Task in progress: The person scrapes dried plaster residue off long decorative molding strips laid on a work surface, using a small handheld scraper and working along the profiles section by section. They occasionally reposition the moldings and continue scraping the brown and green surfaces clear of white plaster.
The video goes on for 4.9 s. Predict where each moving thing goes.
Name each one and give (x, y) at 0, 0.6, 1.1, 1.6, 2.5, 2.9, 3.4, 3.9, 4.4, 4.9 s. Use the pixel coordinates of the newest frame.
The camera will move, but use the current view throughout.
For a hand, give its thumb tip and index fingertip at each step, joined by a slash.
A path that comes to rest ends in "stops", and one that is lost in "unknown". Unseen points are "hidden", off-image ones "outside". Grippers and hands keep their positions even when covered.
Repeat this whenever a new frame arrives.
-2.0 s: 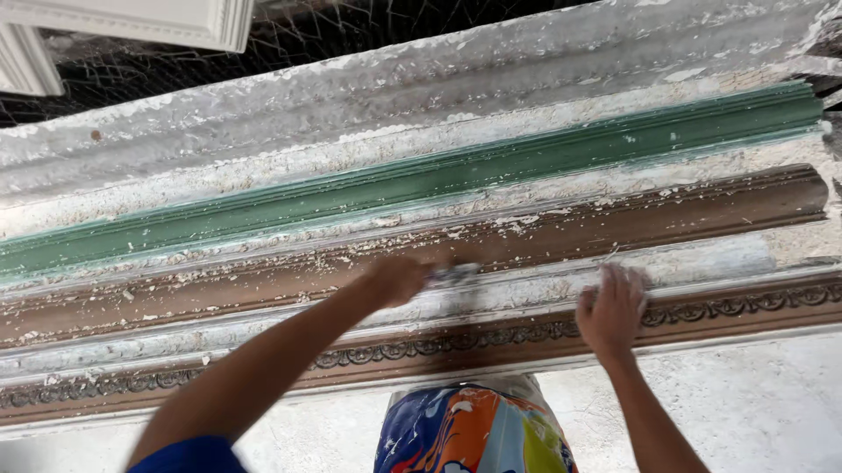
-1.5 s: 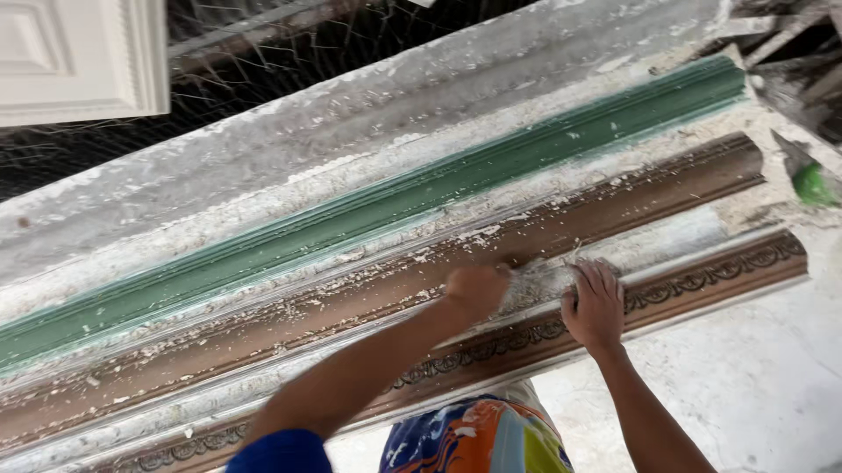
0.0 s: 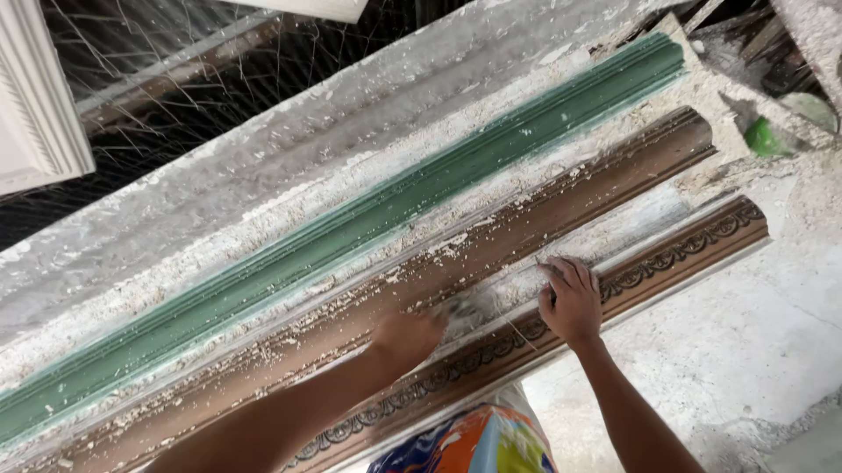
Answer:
small metal scraper with purple handle: (454, 310) (510, 277) (481, 288) (496, 270) (499, 256) (537, 241) (422, 414) outside outside outside
left hand: (434, 327)/(456, 300) (472, 303)/(478, 286) (465, 308)/(469, 285) (468, 286)/(480, 267) (498, 277)/(484, 261) (524, 267)/(511, 261) (448, 437)/(424, 429) outside outside outside
right hand: (548, 287)/(542, 269) (549, 285)/(544, 266) (541, 284)/(538, 266) (609, 249)/(601, 232) (635, 240)/(631, 224) (638, 241)/(633, 224) (494, 321)/(487, 316) outside outside outside

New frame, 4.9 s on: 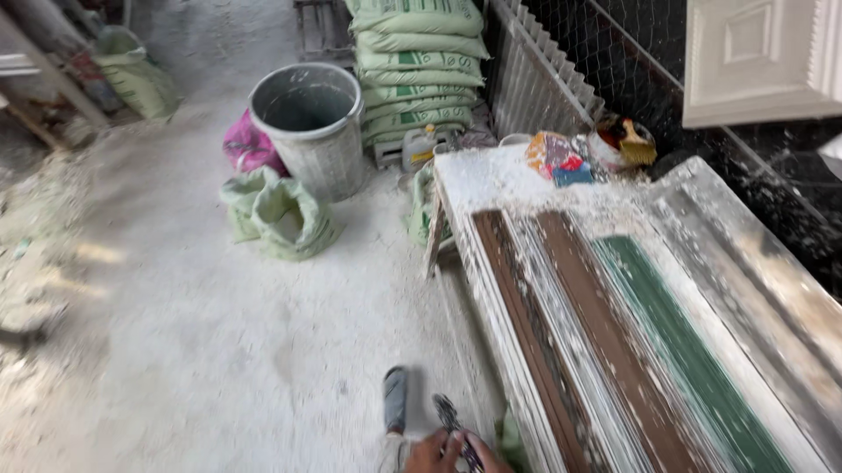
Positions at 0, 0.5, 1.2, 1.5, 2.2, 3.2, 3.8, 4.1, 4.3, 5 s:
small metal scraper with purple handle: (454, 427) (516, 309) (500, 261) (538, 315) (507, 265) (496, 250) (511, 246) (574, 393) (539, 319) (542, 329)
left hand: (461, 425)/(457, 432) (489, 291)/(495, 266) (492, 261)/(494, 253) (520, 311)/(513, 313) (496, 256)/(495, 259) (491, 244)/(495, 254) (500, 234)/(507, 239) (555, 368)/(554, 366) (519, 307)/(543, 318) (537, 313)/(542, 317)
right hand: (444, 447)/(446, 405) (509, 326)/(523, 311) (498, 264)/(503, 266) (531, 315)/(533, 306) (507, 270)/(508, 273) (502, 247)/(497, 258) outside outside outside outside

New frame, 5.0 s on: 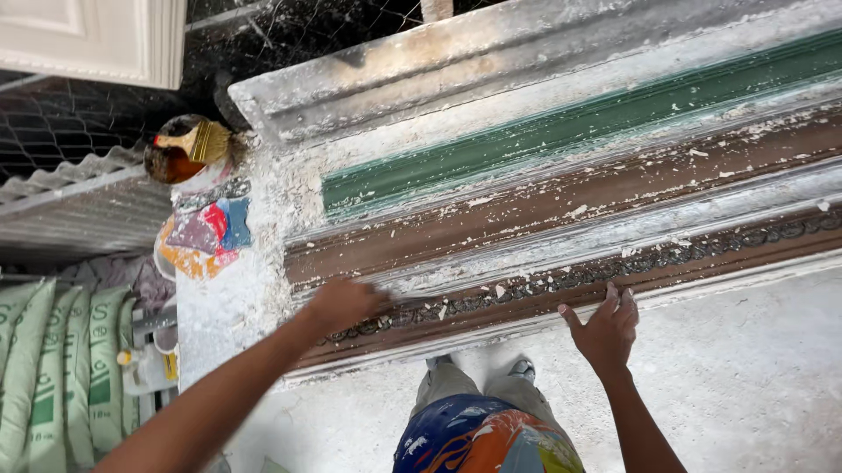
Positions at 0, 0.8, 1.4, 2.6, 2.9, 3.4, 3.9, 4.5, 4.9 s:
small metal scraper with purple handle: (399, 301) (441, 295) (581, 265) (509, 265) (712, 217) (531, 252) (721, 213) (809, 192) (723, 236)
left hand: (382, 307)/(385, 297) (404, 305)/(435, 285) (560, 275)/(567, 266) (494, 269)/(492, 250) (676, 225)/(667, 224) (524, 254)/(507, 239) (696, 221)/(684, 218) (771, 208)/(762, 192) (680, 237)/(715, 220)
right hand: (559, 307)/(614, 281) (565, 308)/(620, 285) (567, 315)/(619, 293) (713, 273)/(782, 246) (707, 271)/(777, 244) (701, 273)/(768, 248) (708, 272)/(773, 248) (703, 271)/(773, 246) (701, 270)/(766, 249)

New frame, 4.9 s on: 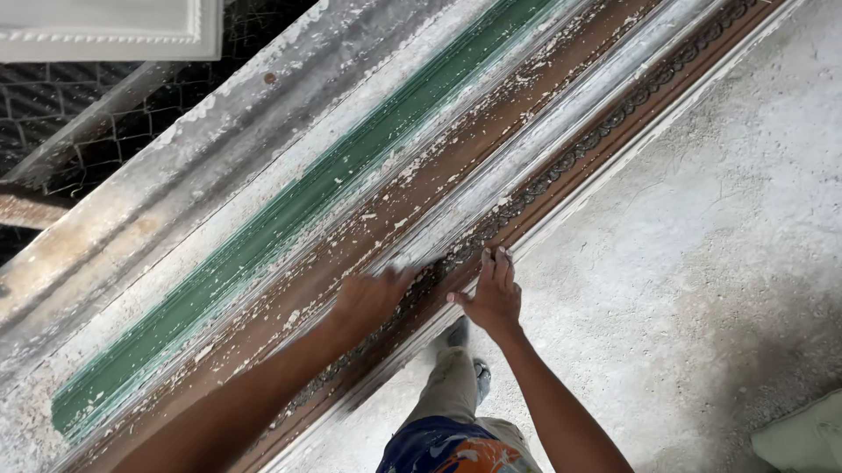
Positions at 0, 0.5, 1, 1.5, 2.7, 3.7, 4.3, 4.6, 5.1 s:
small metal scraper with purple handle: (424, 275) (580, 149) (408, 261) (537, 152) (478, 200) (640, 90) (558, 141) (647, 66) (706, 35)
left hand: (389, 294)/(410, 265) (553, 177)/(553, 181) (394, 278)/(408, 273) (524, 155)/(518, 158) (471, 203)/(458, 209) (618, 114)/(613, 107) (553, 155)/(540, 153) (637, 74)/(625, 76) (705, 69)/(690, 68)
right hand: (446, 297)/(490, 250) (475, 299)/(490, 258) (593, 183)/(617, 145) (580, 186)/(608, 140) (587, 185)/(617, 141) (635, 137)/(669, 94) (675, 100)/(708, 52) (686, 94)/(716, 47) (686, 91)/(720, 40)

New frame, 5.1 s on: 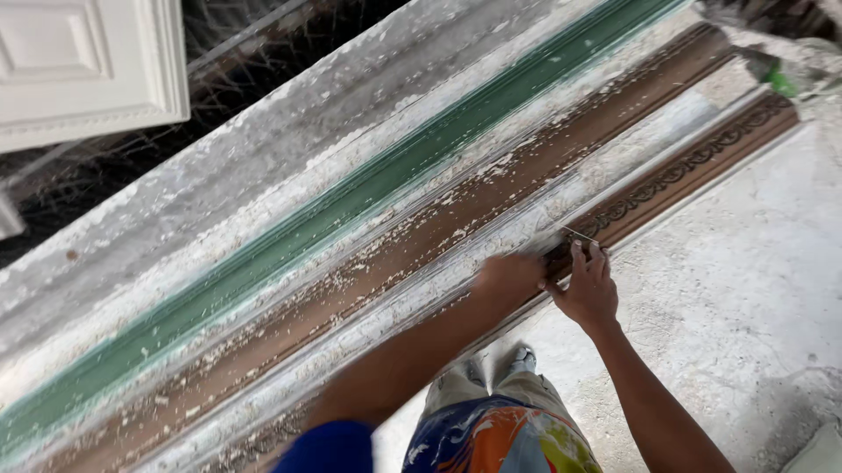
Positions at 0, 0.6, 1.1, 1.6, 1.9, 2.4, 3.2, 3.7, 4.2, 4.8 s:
small metal scraper with purple handle: (546, 250) (350, 352) (602, 187) (477, 290) (678, 154) (496, 253) (527, 227) (733, 114) (752, 113) (731, 113)
left hand: (536, 286)/(528, 277) (333, 369)/(334, 354) (583, 201)/(574, 202) (459, 307)/(470, 279) (656, 171)/(650, 168) (483, 270)/(474, 255) (528, 234)/(516, 224) (722, 131)/(719, 107) (731, 134)/(730, 123) (720, 128)/(701, 119)
right hand: (540, 282)/(578, 240) (537, 290)/(577, 250) (547, 296)/(565, 255) (642, 213)/(687, 168) (646, 211)/(692, 167) (638, 216)/(683, 174) (653, 192)/(706, 153) (660, 193)/(713, 155) (662, 199)/(707, 161) (663, 190)/(709, 154)

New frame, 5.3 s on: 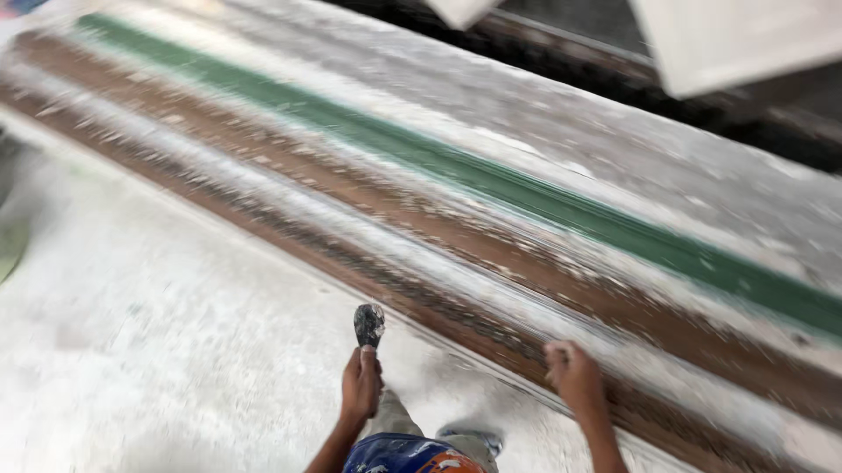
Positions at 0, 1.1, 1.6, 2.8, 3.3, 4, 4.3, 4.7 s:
small metal scraper with purple handle: (368, 334) (106, 250) (62, 163) (18, 142) (82, 159) (4, 127) (9, 121) outside
left hand: (366, 347)/(378, 362) (97, 252)/(105, 256) (34, 169)/(28, 144) (28, 154)/(28, 138) (21, 161)/(34, 146) (11, 144)/(29, 148) outside/(6, 119) outside
right hand: (550, 347)/(550, 347) (117, 262)/(112, 244) (64, 173)/(74, 159) (16, 146)/(26, 136) (67, 152)/(100, 163) outside/(11, 129) (69, 188)/(99, 192) (141, 204)/(187, 218)

